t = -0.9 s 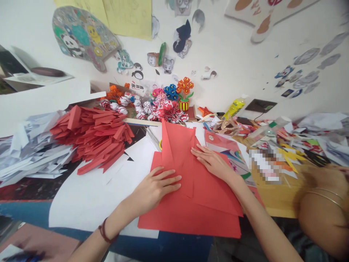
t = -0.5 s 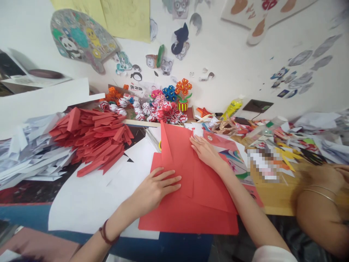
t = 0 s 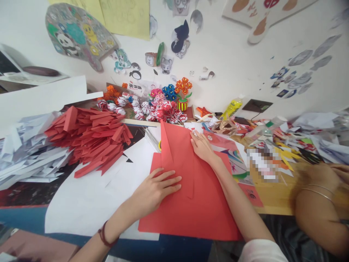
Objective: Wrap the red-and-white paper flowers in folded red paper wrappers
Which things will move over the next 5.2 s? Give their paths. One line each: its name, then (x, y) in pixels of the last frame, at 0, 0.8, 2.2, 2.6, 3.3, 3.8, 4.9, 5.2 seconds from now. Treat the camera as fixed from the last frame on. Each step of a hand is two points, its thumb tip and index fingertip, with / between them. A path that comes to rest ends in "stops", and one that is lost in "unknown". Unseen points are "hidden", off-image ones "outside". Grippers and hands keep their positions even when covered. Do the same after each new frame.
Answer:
folded red paper wrapper: (178, 156) (179, 156) (180, 147) (180, 144) (179, 147) (179, 147) (179, 149) (180, 150)
left hand: (166, 190)/(182, 188) (167, 189)/(183, 189) (170, 179)/(179, 163) (169, 178)/(179, 163) (170, 178)/(178, 164) (170, 178)/(178, 165) (171, 183)/(184, 180) (171, 184)/(183, 180)
right hand: (192, 139)/(190, 132) (192, 164)/(187, 152) (188, 191)/(180, 182) (192, 170)/(184, 164) (181, 169)/(183, 173) (182, 168)/(183, 173) (210, 177)/(190, 168) (214, 175)/(191, 164)

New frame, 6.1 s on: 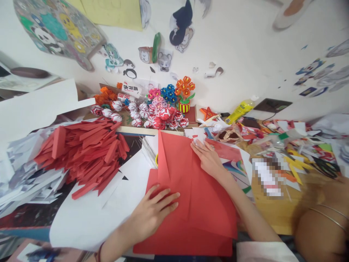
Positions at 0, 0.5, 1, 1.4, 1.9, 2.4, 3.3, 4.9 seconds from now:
folded red paper wrapper: (175, 168) (175, 168) (175, 169) (174, 170) (175, 168) (177, 175) (189, 169) (184, 184)
left hand: (165, 209)/(178, 206) (167, 210)/(179, 206) (167, 210)/(179, 206) (168, 211)/(178, 206) (168, 212)/(179, 207) (163, 202)/(163, 199) (180, 218)/(176, 213) outside
right hand: (205, 159)/(191, 145) (199, 156)/(191, 141) (201, 188)/(189, 168) (202, 180)/(191, 161) (190, 181)/(187, 164) (191, 215)/(191, 204) (191, 235)/(189, 220) (189, 225)/(192, 226)

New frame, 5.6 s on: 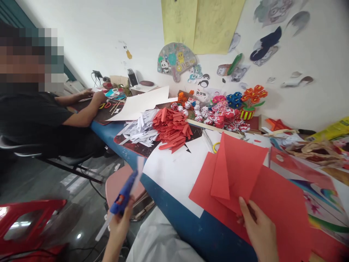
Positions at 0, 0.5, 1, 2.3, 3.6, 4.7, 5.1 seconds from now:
folded red paper wrapper: (237, 167) (229, 165) (229, 165) (229, 165) (229, 165) (228, 168) (234, 155)
blue hot glue gun: (124, 195) (198, 219) (206, 218) (202, 172) (152, 167) (189, 148) (207, 149)
small white paper scrap: (140, 167) (229, 209) (236, 207) (258, 187) (253, 145) (282, 191) (282, 191)
left hand: (123, 198)/(123, 197) (198, 229)/(198, 210) (214, 218)/(212, 205) (211, 181)/(204, 191) (165, 186)/(169, 173) (197, 164)/(195, 166) (214, 164)/(209, 167)
right hand: (240, 199)/(240, 209) (249, 206)/(251, 192) (252, 202)/(249, 196) (303, 201)/(292, 200) (257, 163)/(252, 161) (225, 204)/(235, 187) (235, 189)/(234, 178)

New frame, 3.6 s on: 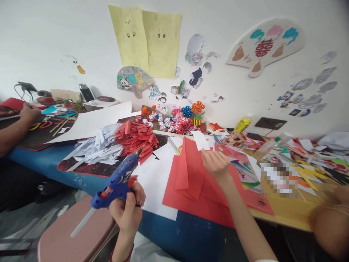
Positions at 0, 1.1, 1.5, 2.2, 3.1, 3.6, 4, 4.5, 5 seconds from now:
folded red paper wrapper: (192, 166) (193, 166) (195, 155) (195, 153) (195, 139) (191, 149) stops
blue hot glue gun: (117, 182) (157, 155) (173, 152) (182, 151) (180, 152) (179, 162) (176, 176) (177, 186) (180, 181)
small white paper scrap: (201, 141) (226, 172) stops
left hand: (131, 190)/(135, 178) (162, 164)/(161, 168) (175, 160)/(173, 165) (184, 158)/(181, 162) (180, 160)/(179, 165) (181, 168)/(175, 177) (178, 183)/(173, 191) (178, 192)/(177, 195) (182, 187)/(180, 189)
right hand: (204, 153)/(202, 153) (192, 197)/(197, 178) (197, 180)/(195, 171) (201, 159)/(209, 156) (207, 145)/(210, 148) (200, 163)/(199, 164) (197, 168)/(191, 161) (188, 162)/(184, 162) (188, 161)/(185, 161)

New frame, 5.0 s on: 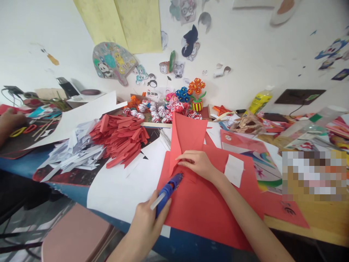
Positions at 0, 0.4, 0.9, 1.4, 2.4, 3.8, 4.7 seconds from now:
blue hot glue gun: (167, 191) (168, 190) (167, 189) (168, 187) (170, 189) (202, 220) (191, 221)
small white paper scrap: (234, 170) (234, 170) (234, 170) (234, 170) (234, 170) (236, 173) (221, 180)
left hand: (169, 201)/(168, 203) (170, 199)/(169, 201) (170, 199)/(167, 201) (170, 195)/(168, 195) (173, 198)/(170, 201) (180, 232)/(190, 206) (168, 233)/(177, 207)
right hand: (179, 161)/(177, 161) (179, 161)/(176, 161) (179, 161)/(177, 162) (180, 160)/(177, 161) (181, 160)/(178, 161) (241, 162)/(240, 161) unknown

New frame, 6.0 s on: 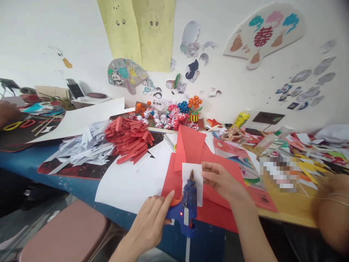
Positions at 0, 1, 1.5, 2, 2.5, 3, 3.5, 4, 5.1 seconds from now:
blue hot glue gun: (187, 206) (141, 196) (149, 177) (151, 174) (152, 170) (146, 170) stops
small white paper scrap: (193, 182) (147, 176) (155, 165) (157, 165) (157, 165) hidden hidden hidden hidden
left hand: (168, 214)/(172, 193) (129, 211)/(128, 190) (137, 188)/(141, 172) (140, 179)/(145, 170) (143, 178)/(145, 166) (169, 173)/(175, 168) (175, 170)/(184, 168) (176, 168)/(184, 167) (178, 167)/(183, 169)
right hand: (200, 174)/(200, 171) (143, 166)/(146, 166) (157, 156)/(159, 159) (192, 161)/(189, 162) (202, 168)/(199, 167) (201, 171)/(195, 167) (201, 173)/(193, 167) (202, 177)/(188, 168) (201, 176)/(188, 168)

